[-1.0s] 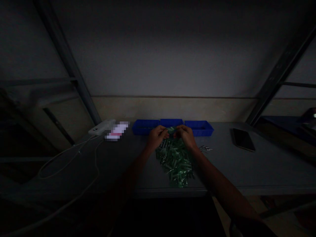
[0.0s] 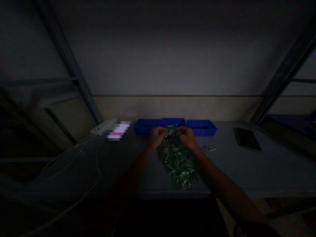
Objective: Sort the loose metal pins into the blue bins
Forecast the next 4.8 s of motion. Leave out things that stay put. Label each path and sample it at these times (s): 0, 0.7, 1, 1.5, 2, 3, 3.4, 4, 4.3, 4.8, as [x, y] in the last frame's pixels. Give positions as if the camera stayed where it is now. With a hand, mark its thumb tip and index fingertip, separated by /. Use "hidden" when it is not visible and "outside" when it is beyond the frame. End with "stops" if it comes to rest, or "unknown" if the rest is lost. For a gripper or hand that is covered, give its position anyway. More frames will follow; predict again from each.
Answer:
small green plastic packet: [171, 131] [170, 130] [174, 129] [174, 129] [171, 129] [154, 123] [153, 125] stops
left hand: [168, 130]/[167, 132] [169, 129]/[167, 123] [171, 133]/[173, 132] [168, 126]/[171, 132] [165, 132]/[167, 129] [153, 120]/[152, 121] [159, 127]/[157, 122] [168, 134]/[169, 136] [171, 137]/[171, 138] [171, 135]/[173, 138]
right hand: [175, 131]/[174, 133] [175, 130]/[174, 130] [176, 126]/[173, 133] [177, 131]/[177, 130] [175, 128]/[174, 131] [175, 133]/[169, 132] [184, 127]/[181, 128] [179, 138]/[177, 140] [179, 139]/[178, 143] [178, 136]/[176, 136]

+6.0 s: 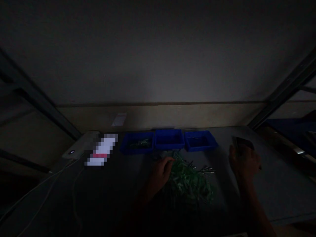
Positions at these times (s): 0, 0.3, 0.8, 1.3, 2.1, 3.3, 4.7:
left hand: [171, 163]/[175, 162] [171, 164]/[175, 164] [177, 169]/[181, 169] [181, 174]/[182, 172] [176, 168]/[177, 169] [162, 154]/[162, 153] [162, 153]/[161, 148]
right hand: [230, 147]/[238, 144] [239, 157]/[252, 157] [238, 159]/[252, 160] unknown

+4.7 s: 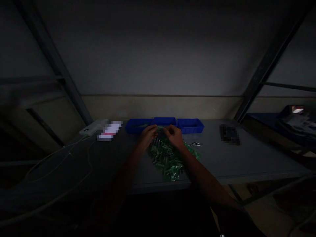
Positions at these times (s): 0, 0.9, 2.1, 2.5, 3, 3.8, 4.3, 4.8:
small green plastic packet: [161, 130] [161, 130] [161, 130] [160, 133] [163, 132] [154, 128] [142, 127] [142, 127]
small green plastic packet: hidden hidden hidden hidden hidden hidden [164, 139] [158, 130]
left hand: [158, 127]/[157, 126] [155, 124]/[157, 131] [159, 127]/[159, 131] [158, 130]/[156, 126] [162, 133]/[160, 131] [151, 125]/[151, 128] [164, 138]/[162, 140] [156, 129]/[156, 130]
right hand: [164, 129]/[165, 132] [166, 129]/[166, 129] [165, 129]/[164, 128] [162, 135]/[158, 134] [163, 127]/[163, 136] [162, 132]/[159, 128] [172, 125]/[170, 127] [167, 126]/[166, 127]

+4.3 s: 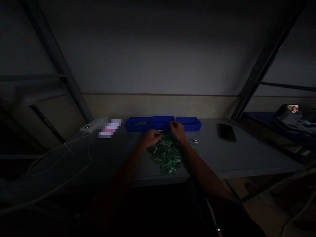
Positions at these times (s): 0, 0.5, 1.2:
small green plastic packet: [162, 136] [156, 127] [159, 126]
left hand: [163, 135]/[161, 137] [155, 126]/[154, 127] [155, 124]/[155, 126]
right hand: [170, 123]/[168, 125] [166, 123]/[164, 125] [163, 126]/[165, 129]

